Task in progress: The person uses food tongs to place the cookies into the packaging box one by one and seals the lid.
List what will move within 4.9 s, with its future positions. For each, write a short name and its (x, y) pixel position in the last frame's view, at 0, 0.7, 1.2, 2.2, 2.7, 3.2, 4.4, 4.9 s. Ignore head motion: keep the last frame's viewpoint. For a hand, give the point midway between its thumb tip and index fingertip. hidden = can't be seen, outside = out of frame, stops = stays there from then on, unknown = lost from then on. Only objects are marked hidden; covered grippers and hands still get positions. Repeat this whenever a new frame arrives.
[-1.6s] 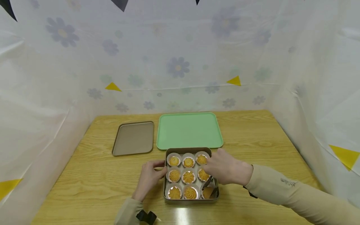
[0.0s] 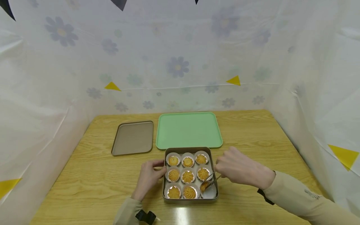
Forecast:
metal food tongs: (212, 180) (214, 182) (215, 183) (213, 183) (217, 145) (234, 138) (237, 142) (238, 143)
right hand: (227, 174) (227, 177) (230, 180) (223, 182) (221, 150) (239, 141) (241, 148) (243, 152)

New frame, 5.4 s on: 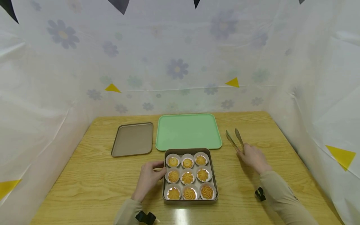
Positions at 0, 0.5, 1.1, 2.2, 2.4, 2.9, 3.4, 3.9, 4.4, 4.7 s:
square metal tin lid: (133, 139) (133, 139) (133, 139) (133, 139) (133, 139) (133, 139) (134, 139) (133, 139) (128, 132) (133, 117)
left hand: (167, 166) (167, 166) (167, 167) (155, 153) (140, 141) (114, 138) (114, 144) (114, 144) (107, 134) (113, 123)
right hand: (243, 154) (243, 156) (242, 156) (236, 145) (235, 145) (232, 144) (230, 145) (228, 146) (228, 143) (223, 141)

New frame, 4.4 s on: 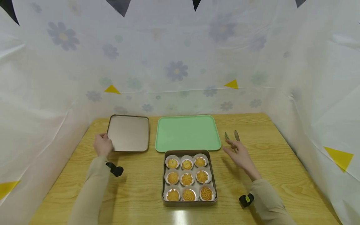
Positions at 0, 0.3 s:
square metal tin lid: (128, 133) (133, 118)
left hand: (107, 135) (112, 124)

